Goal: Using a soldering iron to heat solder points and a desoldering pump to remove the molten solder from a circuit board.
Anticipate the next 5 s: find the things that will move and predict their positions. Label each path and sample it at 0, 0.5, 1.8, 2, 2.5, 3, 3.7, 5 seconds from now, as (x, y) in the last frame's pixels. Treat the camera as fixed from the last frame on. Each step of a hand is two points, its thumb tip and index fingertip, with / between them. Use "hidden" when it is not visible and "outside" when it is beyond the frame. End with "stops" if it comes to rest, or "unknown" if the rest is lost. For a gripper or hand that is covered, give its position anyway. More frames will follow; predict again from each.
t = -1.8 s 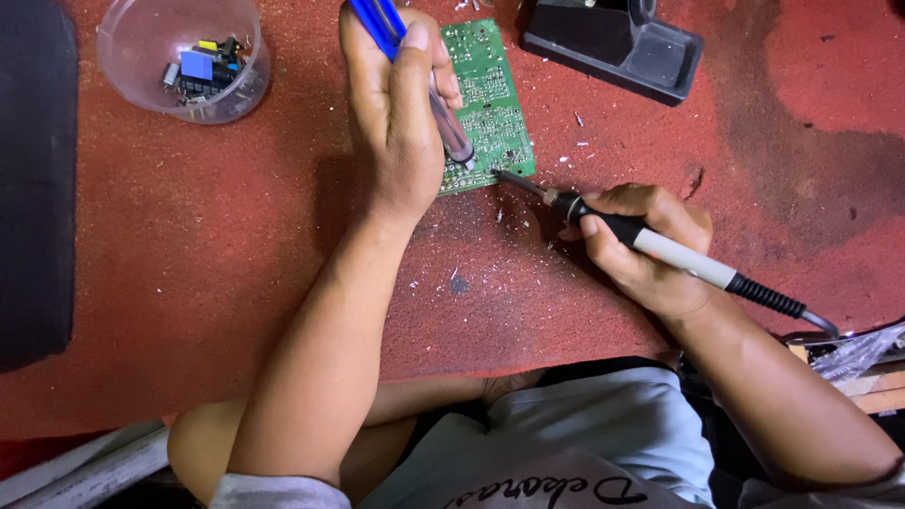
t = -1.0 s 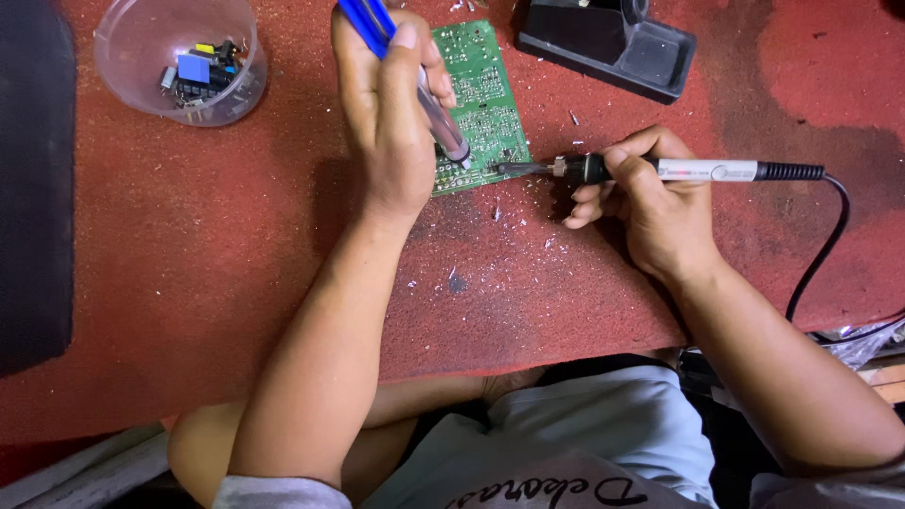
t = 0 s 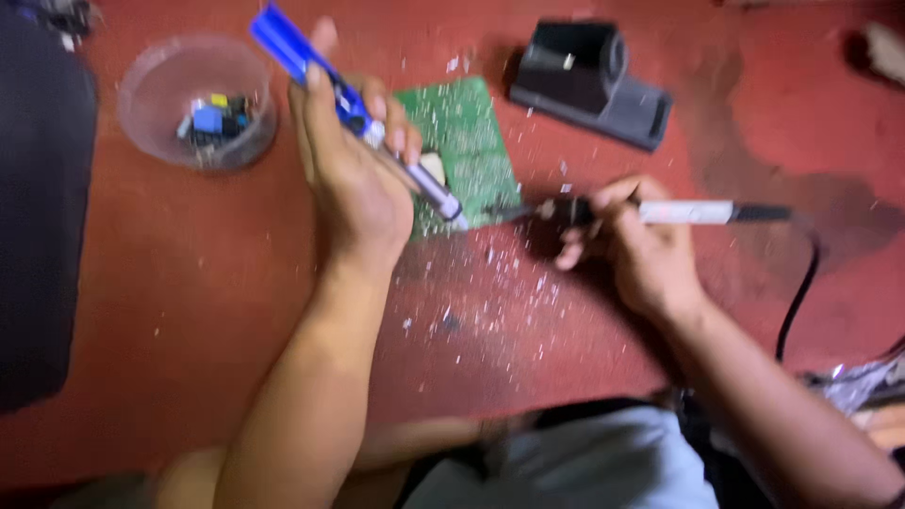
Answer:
blue and silver desoldering pump: (365, 124) (369, 126) (374, 80) (374, 83) (375, 84) (378, 84) (385, 84) (454, 78)
white and black soldering iron: (639, 212) (636, 222) (648, 175) (649, 176) (645, 176) (644, 174) (663, 168) (690, 160)
left hand: (312, 75)/(333, 28) (329, 90)/(354, 52) (338, 43)/outside (342, 49)/(356, 2) (339, 52)/(362, 3) (347, 57)/(367, 6) (366, 59)/(378, 10) (490, 87)/(496, 69)
right hand: (606, 198)/(603, 203) (591, 211)/(588, 216) (602, 160)/(596, 166) (603, 163)/(598, 168) (601, 164)/(603, 171) (597, 161)/(601, 168) (624, 152)/(623, 160) (656, 136)/(648, 135)

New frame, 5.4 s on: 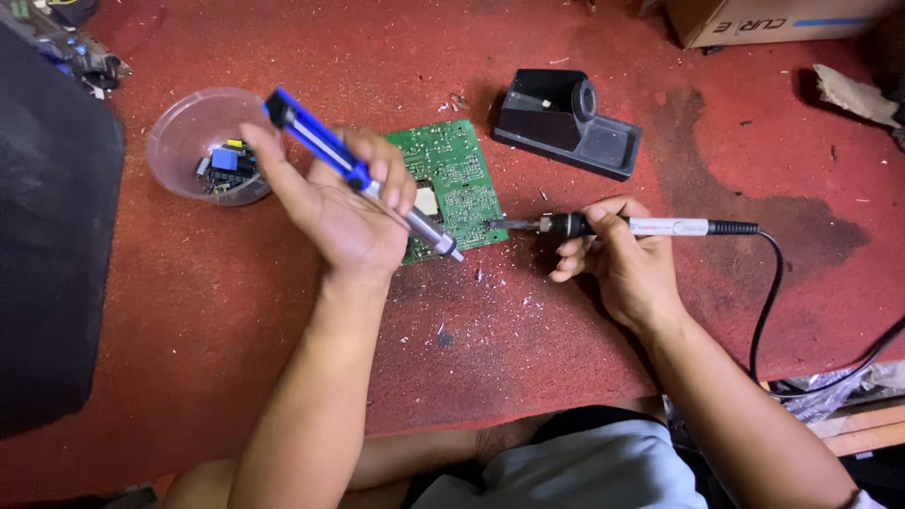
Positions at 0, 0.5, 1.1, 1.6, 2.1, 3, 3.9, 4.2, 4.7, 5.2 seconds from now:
blue and silver desoldering pump: (362, 180) (363, 178) (366, 164) (380, 164) (387, 163) (423, 166) (398, 137) (383, 149) (400, 163) (389, 164)
white and black soldering iron: (625, 226) (621, 229) (611, 230) (613, 232) (612, 232) (640, 222) (630, 232) (609, 241) (612, 240) (623, 234)
left hand: (252, 147)/(364, 156) (328, 121)/(333, 122) (330, 130)/(332, 105) (354, 140)/(342, 97) (362, 142)/(350, 99) (451, 173)/(445, 140) (359, 106)/(423, 98) (345, 123)/(400, 97) (370, 135)/(416, 113) (354, 129)/(402, 99)
right hand: (593, 210)/(585, 209) (581, 212)/(576, 211) (572, 217)/(566, 218) (574, 221)/(577, 225) (573, 221)/(575, 225) (609, 202)/(600, 199) (593, 216)/(591, 220) (564, 229)/(562, 225) (572, 228)/(566, 226) (583, 220)/(585, 223)

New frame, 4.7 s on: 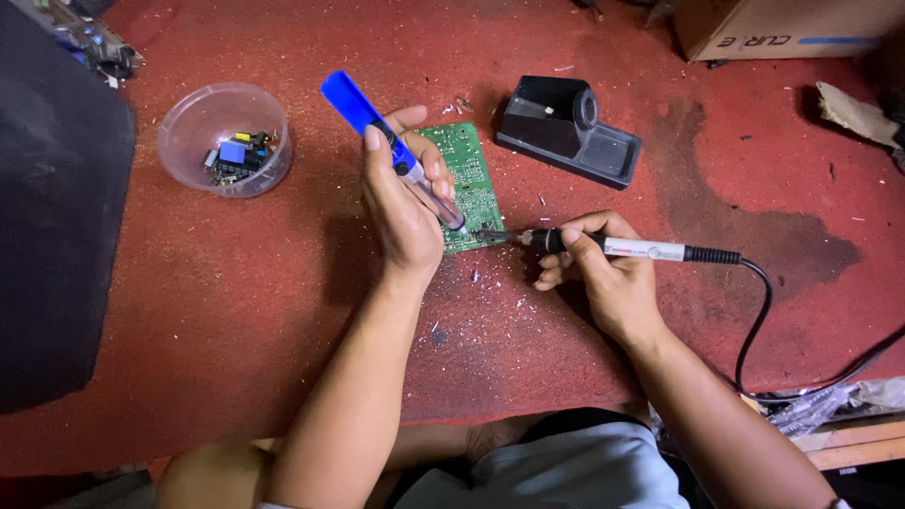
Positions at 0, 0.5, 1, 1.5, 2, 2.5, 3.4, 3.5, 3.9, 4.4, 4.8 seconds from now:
blue and silver desoldering pump: (402, 161) (391, 162) (361, 165) (375, 151) (393, 154) (395, 152) (446, 222) (423, 241) (385, 234) (392, 188) (396, 178)
white and black soldering iron: (605, 245) (616, 240) (620, 236) (602, 242) (589, 279) (601, 235) (636, 229) (635, 237) (605, 248) (552, 156) (536, 150)
green circuit board: (455, 187) (455, 187) (455, 187) (455, 187) (455, 187) (455, 187) (455, 187) (455, 187) (437, 197) (483, 177) (490, 157)
left hand: (374, 134)/(420, 114) (358, 127)/(406, 99) (307, 140)/(361, 124) (326, 128)/(385, 109) (355, 130)/(403, 108) (356, 129)/(406, 109) (471, 246)/(452, 235) (437, 264)/(434, 225) (406, 219)/(413, 214) (440, 182)/(401, 203) (442, 165)/(409, 183)
right hand: (567, 232)/(562, 229) (578, 225)/(580, 228) (588, 219)/(585, 224) (565, 229)/(565, 231) (546, 270)/(552, 258) (568, 220)/(571, 228) (610, 211)/(605, 201) (605, 218)/(600, 195) (541, 240)/(573, 196) (457, 185)/(543, 104) (454, 171)/(532, 96)

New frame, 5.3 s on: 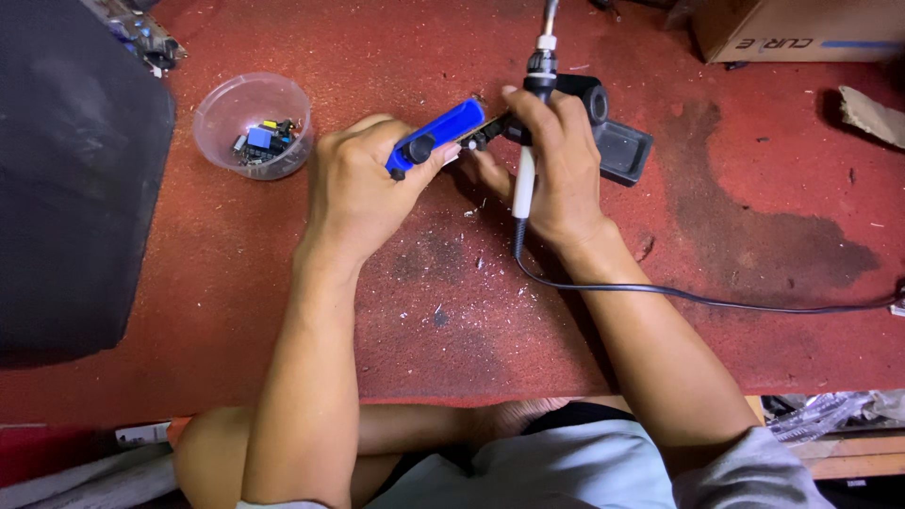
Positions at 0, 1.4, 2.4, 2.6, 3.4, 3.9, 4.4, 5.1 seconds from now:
blue and silver desoldering pump: (404, 154) (452, 248) (447, 271) (447, 270) (336, 142) (385, 149) (405, 149) (416, 149)
white and black soldering iron: (530, 130) (559, 216) (675, 200) (653, 213) (637, 235) (635, 240) (627, 272) (621, 279)
green circuit board: (478, 133) (460, 173) (457, 191) (456, 192) (464, 178) stops
left hand: (452, 146)/(413, 163) (478, 215)/(462, 214) (469, 254)/(457, 257) (468, 255)/(456, 258) (285, 105)/(377, 131) (337, 130)/(412, 121) (363, 130)/(433, 125) (380, 129)/(450, 128)
right hand: (479, 152)/(513, 91) (503, 198)/(551, 176) (663, 180)/(631, 188) (615, 196)/(606, 201) (595, 219)/(595, 222) (593, 226)/(590, 226) (583, 261)/(586, 243) (577, 261)/(582, 248)

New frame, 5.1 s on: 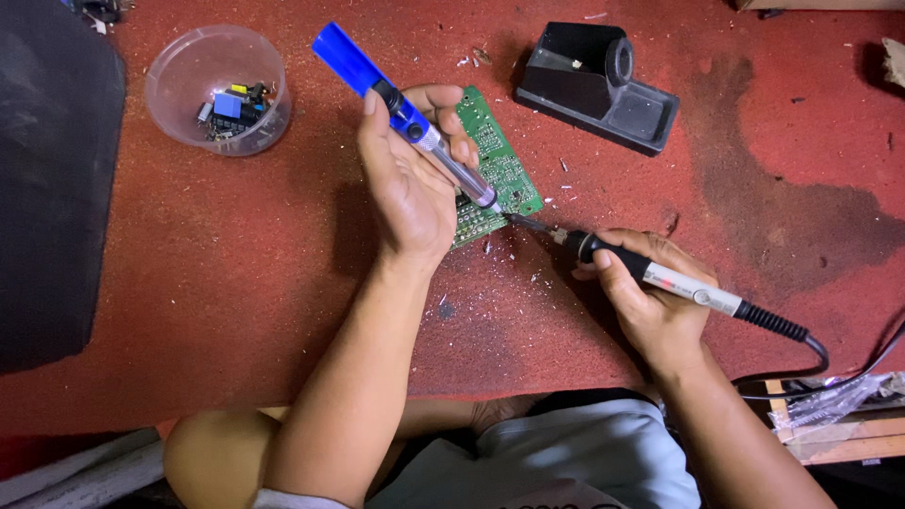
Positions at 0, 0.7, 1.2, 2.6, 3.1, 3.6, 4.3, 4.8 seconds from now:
white and black soldering iron: (649, 273) (648, 276) (648, 278) (641, 283) (654, 258) (659, 248) (665, 242) (665, 241)
left hand: (366, 100)/(453, 97) (376, 105)/(456, 101) (384, 109)/(464, 103) stops
right hand: (598, 252)/(603, 236) (595, 254)/(596, 241) (596, 255)/(597, 242) (589, 259)/(594, 247) (606, 241)/(599, 229) (613, 231)/(603, 225) (619, 223)/(609, 220) (618, 222)/(611, 220)

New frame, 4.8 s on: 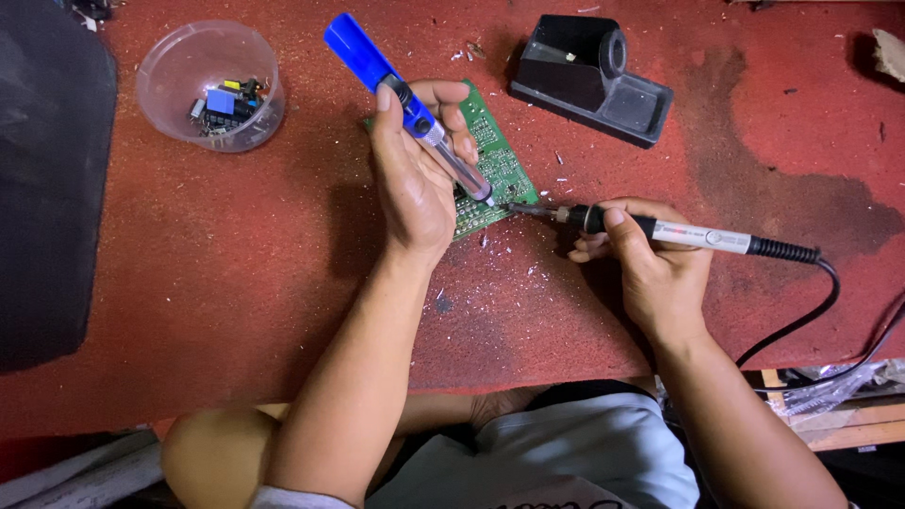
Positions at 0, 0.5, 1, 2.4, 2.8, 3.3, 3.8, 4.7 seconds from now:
white and black soldering iron: (658, 230) (643, 273) (617, 306) (613, 309) (631, 278) (641, 272) (657, 238) (657, 242)
right hand: (611, 212)/(604, 210) (593, 251)/(596, 236) (564, 275)/(569, 253) (561, 279)/(567, 260) (583, 256)/(589, 242) (589, 248)/(595, 237) (611, 218)/(603, 217) (608, 224)/(599, 218)

